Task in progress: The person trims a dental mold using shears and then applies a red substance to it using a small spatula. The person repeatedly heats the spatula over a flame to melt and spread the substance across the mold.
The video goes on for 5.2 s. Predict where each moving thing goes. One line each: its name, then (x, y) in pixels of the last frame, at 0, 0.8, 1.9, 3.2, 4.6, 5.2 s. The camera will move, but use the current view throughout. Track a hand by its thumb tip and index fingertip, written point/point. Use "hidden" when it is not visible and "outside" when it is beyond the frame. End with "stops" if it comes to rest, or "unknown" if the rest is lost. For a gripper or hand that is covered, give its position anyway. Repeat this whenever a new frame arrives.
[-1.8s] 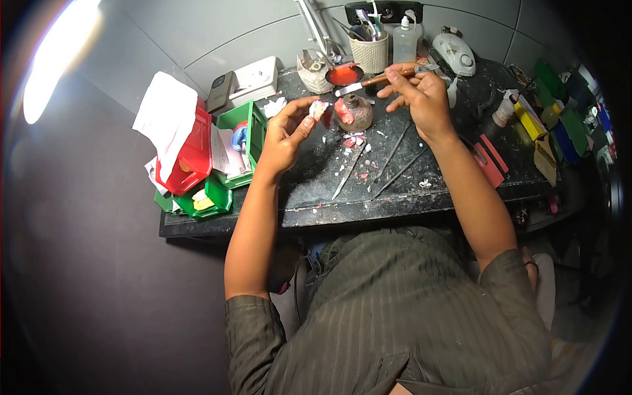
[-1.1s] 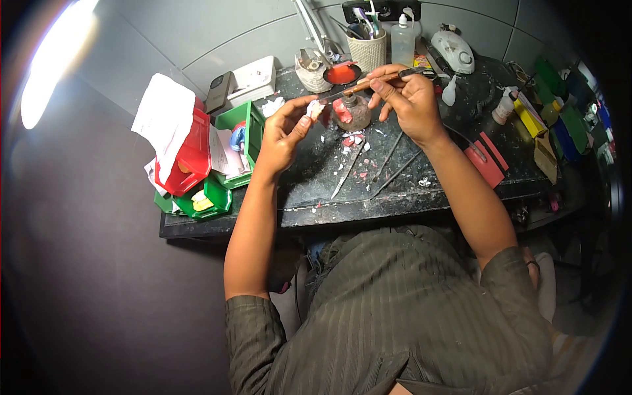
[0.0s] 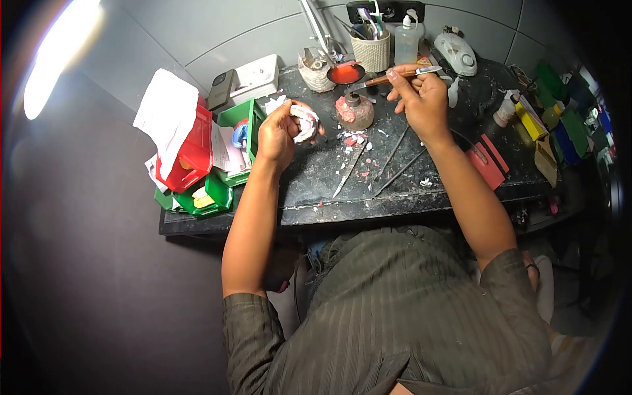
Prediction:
white and pink dental mold: (305, 122) (307, 126) (310, 126) (305, 130) (310, 139) (311, 145)
wooden-handled wax spatula: (392, 78) (362, 99) (360, 95) (392, 72) (363, 105) (361, 106)
left hand: (287, 100)/(310, 111) (293, 101)/(313, 116) (295, 102)/(315, 112) (278, 96)/(317, 116) (278, 93)/(327, 127) (279, 93)/(332, 136)
right hand: (390, 74)/(390, 72) (360, 100)/(355, 96) (366, 90)/(361, 89) (389, 73)/(388, 68) (365, 105)/(360, 102) (366, 103)/(360, 101)

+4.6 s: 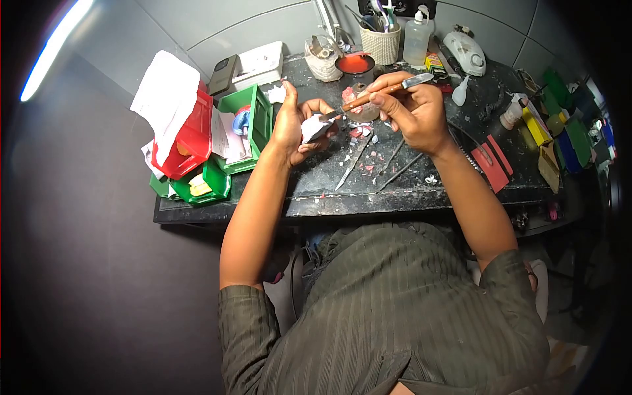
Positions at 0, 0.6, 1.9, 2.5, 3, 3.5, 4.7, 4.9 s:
white and pink dental mold: (315, 128) (317, 134) (311, 107) (318, 103) (319, 110) (311, 114) stops
wooden-handled wax spatula: (375, 96) (373, 97) (406, 69) (408, 70) (407, 71) (411, 63) (371, 92) (369, 95)
left hand: (284, 80)/(334, 117) (286, 79)/(339, 126) (323, 107)/(320, 89) (291, 82)/(331, 87) (289, 82)/(332, 101) (290, 81)/(331, 105) (269, 79)/(339, 109) (269, 80)/(338, 111)
right hand: (377, 97)/(372, 93) (378, 95)/(372, 92) (405, 66)/(404, 66) (407, 66)/(405, 67) (405, 66)/(404, 67) (408, 62)/(408, 61) (371, 94)/(366, 93) (371, 96)/(366, 92)

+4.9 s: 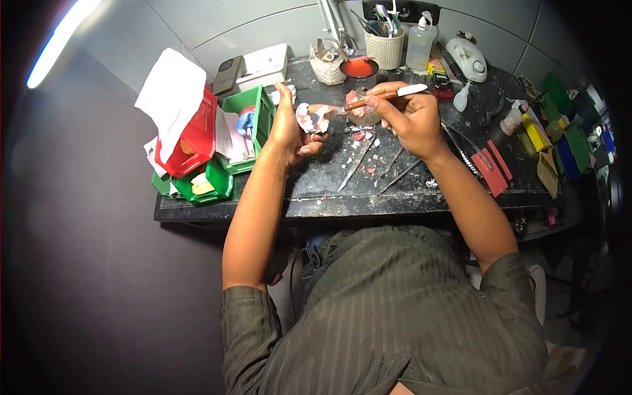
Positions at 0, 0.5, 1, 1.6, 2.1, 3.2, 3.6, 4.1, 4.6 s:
wooden-handled wax spatula: (373, 99) (376, 96) (380, 95) (385, 86) (381, 90) (377, 95) (391, 84) (408, 70) (380, 91)
left hand: (275, 81)/(342, 114) (273, 81)/(342, 112) (278, 79)/(340, 113) (277, 81)/(328, 106) (278, 83)/(327, 105) (287, 83)/(331, 111) (283, 83)/(330, 111) stops
right hand: (375, 100)/(370, 96) (377, 97)/(371, 90) (382, 93)/(378, 89) (388, 85)/(384, 82) (384, 89)/(380, 85) (379, 92)/(375, 88) (390, 83)/(388, 82) (408, 69)/(407, 68) (378, 89)/(376, 87)

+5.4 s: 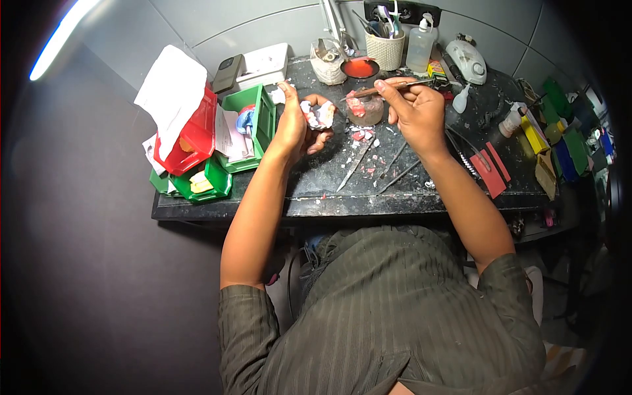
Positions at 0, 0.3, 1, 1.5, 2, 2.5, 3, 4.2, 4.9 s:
wooden-handled wax spatula: (382, 89) (379, 92) (374, 97) (376, 95) (408, 70) (399, 74) (373, 100) stops
right hand: (381, 88)/(380, 88) (379, 90)/(376, 89) (373, 96)/(370, 94) (377, 95)/(373, 92) (407, 70)/(406, 70) (403, 72)/(402, 72) (372, 100)/(368, 98) (369, 101)/(365, 101) (373, 97)/(369, 95)

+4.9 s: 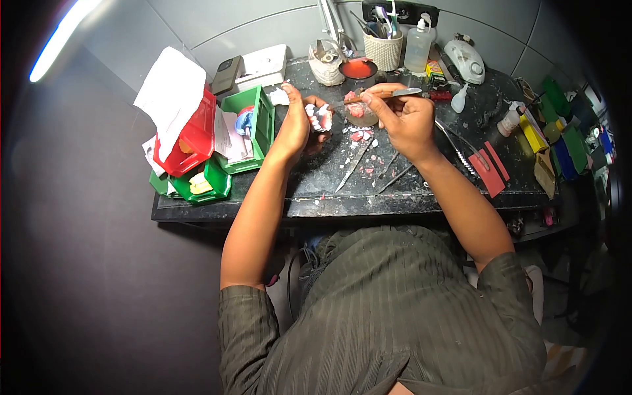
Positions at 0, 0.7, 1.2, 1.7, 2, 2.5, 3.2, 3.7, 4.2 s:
wooden-handled wax spatula: (369, 99) (371, 98) (407, 71) (373, 98) (372, 100) (375, 96) (378, 98) (394, 83) (407, 72)
left hand: (285, 84)/(329, 115) (283, 84)/(328, 115) (276, 83)/(331, 112) (267, 84)/(329, 104) stops
right hand: (371, 97)/(367, 96) (370, 99)/(367, 96) (405, 71)/(404, 69) (375, 99)/(371, 96) (374, 101)/(370, 96) (375, 99)/(371, 93) (379, 99)/(374, 95) (393, 83)/(391, 80) (404, 72)/(403, 68)

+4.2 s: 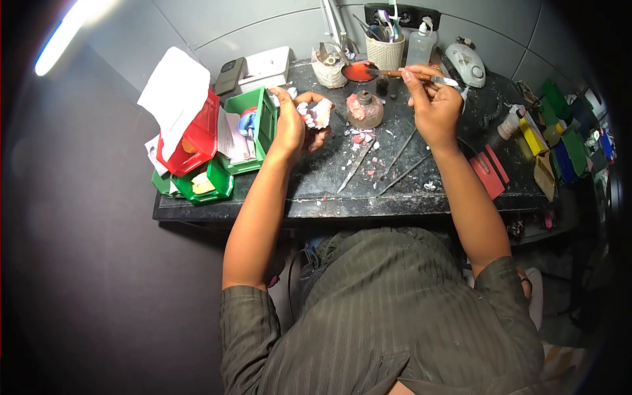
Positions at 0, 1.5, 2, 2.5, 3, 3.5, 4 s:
white and pink dental mold: (315, 114) (317, 116) (317, 116) (317, 116) (312, 115) (327, 106) (330, 108)
wooden-handled wax spatula: (409, 75) hidden (405, 81) (382, 93) (411, 73) (410, 79) (385, 91)
left hand: (273, 85)/(329, 110) (277, 84)/(330, 113) (275, 85)/(331, 110) (278, 86)/(331, 111) (306, 95)/(331, 98) (349, 127)/(327, 88) (353, 133)/(330, 93)

